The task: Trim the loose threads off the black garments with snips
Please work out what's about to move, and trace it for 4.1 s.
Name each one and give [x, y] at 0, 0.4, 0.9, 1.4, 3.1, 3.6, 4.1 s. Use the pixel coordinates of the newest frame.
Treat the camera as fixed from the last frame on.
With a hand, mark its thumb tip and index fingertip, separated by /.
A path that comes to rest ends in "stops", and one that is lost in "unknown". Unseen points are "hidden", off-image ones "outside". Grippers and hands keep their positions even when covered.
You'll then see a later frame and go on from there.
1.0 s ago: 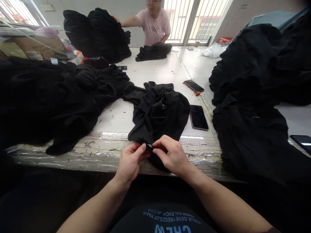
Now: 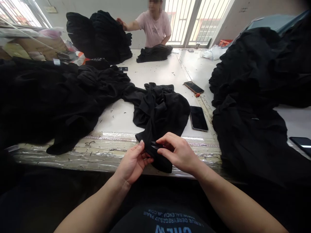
black garment with small white logo: [158, 135] [158, 129] [161, 125] [160, 139] [142, 161] [174, 160] [154, 135]
thread snips: [157, 146] [153, 149] [160, 145] hidden hidden hidden [256, 135]
left hand: [145, 141]/[149, 144] [148, 143]/[151, 147] [149, 137]/[157, 143] [120, 117]/[141, 119] unknown
right hand: [160, 148]/[158, 145] [158, 149]/[154, 148] [158, 148]/[156, 145] [181, 166]/[178, 168] outside [234, 137]/[224, 143] [242, 129]/[238, 126]

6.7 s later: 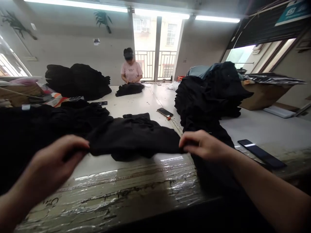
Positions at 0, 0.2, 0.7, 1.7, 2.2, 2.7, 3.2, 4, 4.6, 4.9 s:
black garment with small white logo: [135, 139] [141, 173] [141, 172] [143, 184] [138, 184] [138, 186] [137, 186] [139, 184] [142, 169] [140, 156]
thread snips: hidden hidden [168, 137] [159, 141] hidden hidden hidden [143, 151] [150, 137] [151, 132]
right hand: [185, 147]/[182, 149] [177, 149]/[177, 152] [164, 140]/[173, 137] [159, 146]/[158, 141] [137, 155]/[137, 152] [138, 153]/[138, 155] [140, 149]/[141, 152] [144, 154]/[142, 151] [151, 139]/[151, 138] [151, 134]/[152, 132]

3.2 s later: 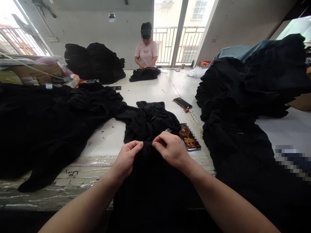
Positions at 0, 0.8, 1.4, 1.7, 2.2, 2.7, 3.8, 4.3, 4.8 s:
black garment with small white logo: [151, 184] [154, 183] [154, 163] [153, 149] [151, 150] [151, 159] [150, 162] [149, 161] [255, 186]
thread snips: hidden [158, 145] [165, 130] [166, 124] hidden hidden [193, 170] [264, 192] hidden
left hand: [145, 143]/[145, 148] [147, 142]/[146, 145] [147, 128]/[148, 131] [144, 121]/[145, 120] [120, 169]/[124, 164] [111, 180]/[115, 180] [111, 171]/[112, 175] [104, 168]/[104, 165] unknown
right hand: [155, 143]/[156, 147] [159, 149]/[157, 145] [165, 132]/[166, 130] [166, 126]/[167, 124] [182, 177]/[180, 171] [191, 188]/[188, 190] [188, 173]/[187, 172] [193, 189]/[192, 186] outside

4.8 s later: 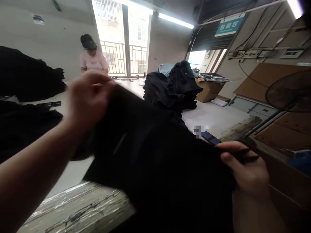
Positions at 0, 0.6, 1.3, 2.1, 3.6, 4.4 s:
black garment with small white logo: [163, 165] [179, 151] [181, 155] [181, 153] [177, 145] [177, 145]
black garment with white care label: hidden [92, 137] [92, 137] [92, 137] [75, 136] [65, 199]
thread snips: [241, 155] hidden hidden [189, 125] hidden hidden
right hand: [217, 151]/[217, 147] [186, 124]/[183, 123] [177, 132]/[178, 133] [183, 127]/[183, 130] unknown

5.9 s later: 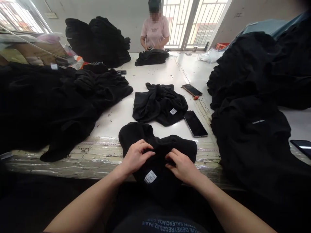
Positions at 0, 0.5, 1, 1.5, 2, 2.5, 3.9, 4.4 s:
black garment with white care label: [156, 159] [155, 162] [155, 161] [154, 161] [155, 162] [155, 162] [156, 164] [159, 143]
thread snips: [169, 160] [170, 165] [159, 162] [157, 161] [160, 163] hidden [180, 137] [197, 150]
left hand: [154, 152]/[154, 151] [149, 151]/[147, 159] [150, 151]/[151, 160] [151, 151]/[150, 160] [155, 163]/[156, 156] [157, 162]/[158, 155] [148, 150]/[146, 143] [124, 120]/[122, 118]
right hand: [169, 164]/[166, 161] [171, 170]/[168, 164] [165, 164]/[160, 161] [164, 160]/[160, 161] [169, 162]/[161, 158] [167, 160]/[158, 157] [178, 140]/[175, 135] [185, 155]/[187, 153]

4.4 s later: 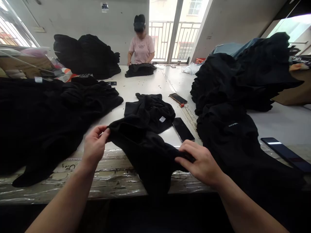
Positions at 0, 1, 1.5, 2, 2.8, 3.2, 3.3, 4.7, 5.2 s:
black garment with white care label: [148, 152] [141, 157] [141, 160] [136, 156] [138, 155] [141, 163] [141, 163] [134, 141] [133, 140]
thread snips: [184, 155] [153, 160] [155, 166] [142, 168] [148, 166] [166, 150] [161, 146] [144, 156] [124, 165]
left hand: [114, 131]/[112, 130] [139, 165]/[137, 168] [135, 161]/[133, 169] [137, 163]/[134, 169] [137, 158]/[137, 165] [122, 215]/outside [109, 185]/[107, 194] [104, 157]/[105, 161] [122, 166]/[125, 165]
right hand: [173, 161]/[175, 159] [152, 162]/[150, 161] [154, 168]/[151, 163] [146, 169]/[141, 167] [154, 166]/[150, 166] [165, 152]/[162, 149] [159, 149]/[159, 144] [144, 159]/[143, 151] [129, 166]/[126, 163]

